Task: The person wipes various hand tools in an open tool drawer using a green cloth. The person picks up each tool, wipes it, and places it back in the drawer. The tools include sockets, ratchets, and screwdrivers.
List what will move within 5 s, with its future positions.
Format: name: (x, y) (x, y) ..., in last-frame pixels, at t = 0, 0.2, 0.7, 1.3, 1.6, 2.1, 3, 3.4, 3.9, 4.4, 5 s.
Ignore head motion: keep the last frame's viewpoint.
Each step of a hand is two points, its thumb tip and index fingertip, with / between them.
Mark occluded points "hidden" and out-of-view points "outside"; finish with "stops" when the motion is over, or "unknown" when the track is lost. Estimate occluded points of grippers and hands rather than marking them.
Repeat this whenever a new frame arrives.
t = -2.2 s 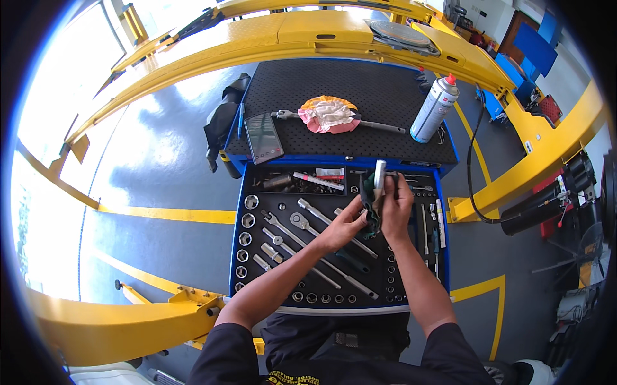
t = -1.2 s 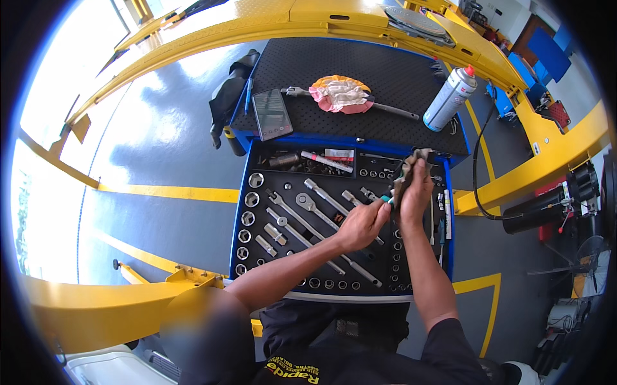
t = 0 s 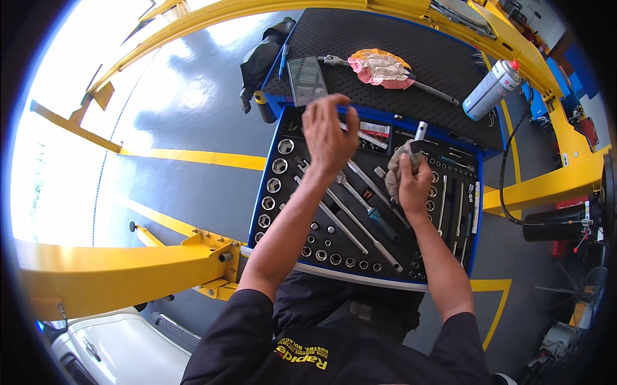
chrome socket handle bar: (413, 159) (399, 155) (399, 157) (397, 155) (397, 155) (400, 158) (406, 166) stops
left hand: (351, 114)/(345, 105) (305, 109)/(294, 88) (310, 113)/(298, 88) (316, 114)/(305, 87) (318, 115)/(305, 86) (352, 124)/(348, 101) (330, 112)/(305, 91) (326, 108)/(306, 89) (324, 107)/(311, 90) (323, 106)/(311, 89) (384, 144)/(379, 119)
right hand: (405, 153)/(400, 158) (391, 155)/(390, 160) (390, 154)/(390, 158) (388, 155)/(390, 159) (388, 155)/(389, 159) (394, 151)/(391, 151) (409, 142)/(397, 153) (407, 140)/(397, 151) (406, 141)/(396, 151) (405, 141)/(395, 150) (403, 144)/(399, 140)

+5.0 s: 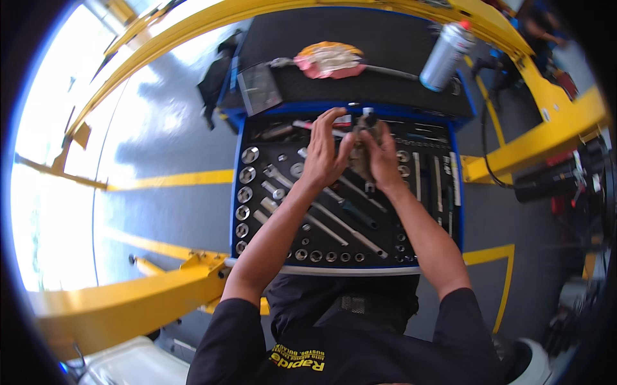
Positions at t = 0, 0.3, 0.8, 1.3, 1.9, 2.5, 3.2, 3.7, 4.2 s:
green and beige cloth: (362, 149) (366, 154) (373, 155) (328, 138) (303, 110) (335, 120) (343, 129) (346, 132) (318, 127)
chrome socket handle bar: (369, 150) (370, 158) (372, 162) (329, 139) (322, 147) (340, 145) (333, 130) (336, 128) (326, 148)
left hand: (343, 134)/(333, 111) (350, 141)/(363, 129) (369, 160)/(373, 151) (325, 136)/(337, 137) (300, 111)/(311, 112) (331, 123)/(324, 100) (328, 120)/(339, 122) (332, 121)/(340, 120) (290, 113)/(307, 110)
right hand: (364, 130)/(360, 127) (380, 120)/(360, 134) (382, 124)/(380, 110) (334, 168)/(339, 146) (329, 162)/(335, 169) (338, 155)/(341, 165) (338, 161)/(342, 166) (341, 162)/(343, 165) (334, 166)/(336, 165)

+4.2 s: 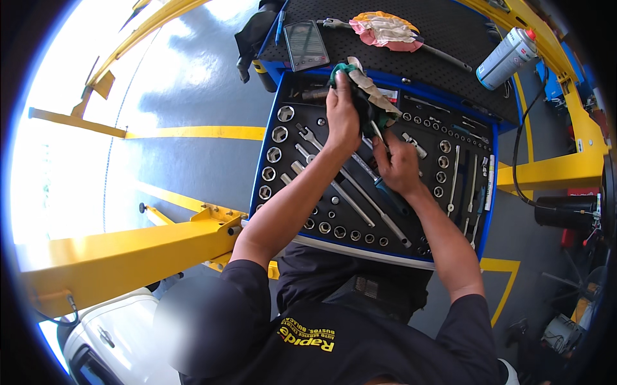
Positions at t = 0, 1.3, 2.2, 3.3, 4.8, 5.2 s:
green and beige cloth: (366, 96) (362, 106) (393, 112) (385, 114) (362, 106) (393, 125)
chrome socket handle bar: (370, 120) (366, 127) (383, 108) (373, 111) (363, 125) (391, 111)
left hand: (339, 76)/(357, 77) (319, 75)/(349, 80) (359, 79)/(392, 72) (360, 85)/(385, 95) (316, 76)/(344, 66) (390, 100)/(398, 83)

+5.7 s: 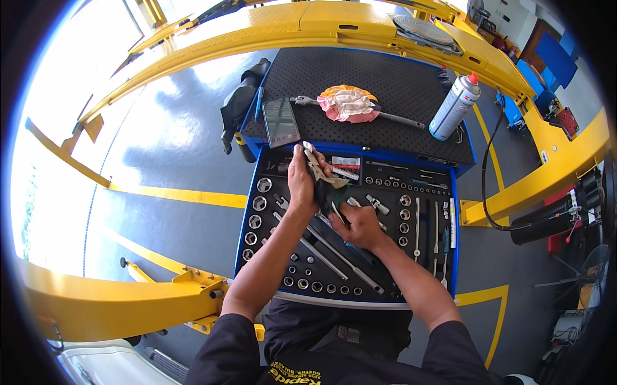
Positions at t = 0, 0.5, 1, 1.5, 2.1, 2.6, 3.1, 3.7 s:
green and beige cloth: (324, 179) (325, 181) (355, 192) (347, 194) (352, 203) (354, 216) (377, 194) (363, 193)
chrome socket handle bar: (328, 194) (327, 191) (346, 159) (337, 163) (350, 172) (351, 178) (402, 171) (438, 224)
left hand: (296, 146)/(316, 151) (303, 148)/(315, 151) (354, 169)/(359, 172) (328, 160)/(347, 177) (350, 168)/(355, 169) (349, 171)/(362, 164) (377, 205)/(377, 208) (345, 175)/(369, 174)
right hand: (331, 219)/(336, 214) (335, 217)/(337, 209) (350, 203)/(348, 192) (361, 187)/(359, 176) (345, 207)/(350, 181) (350, 199)/(351, 179) (399, 164)/(401, 167) (435, 213)/(448, 192)

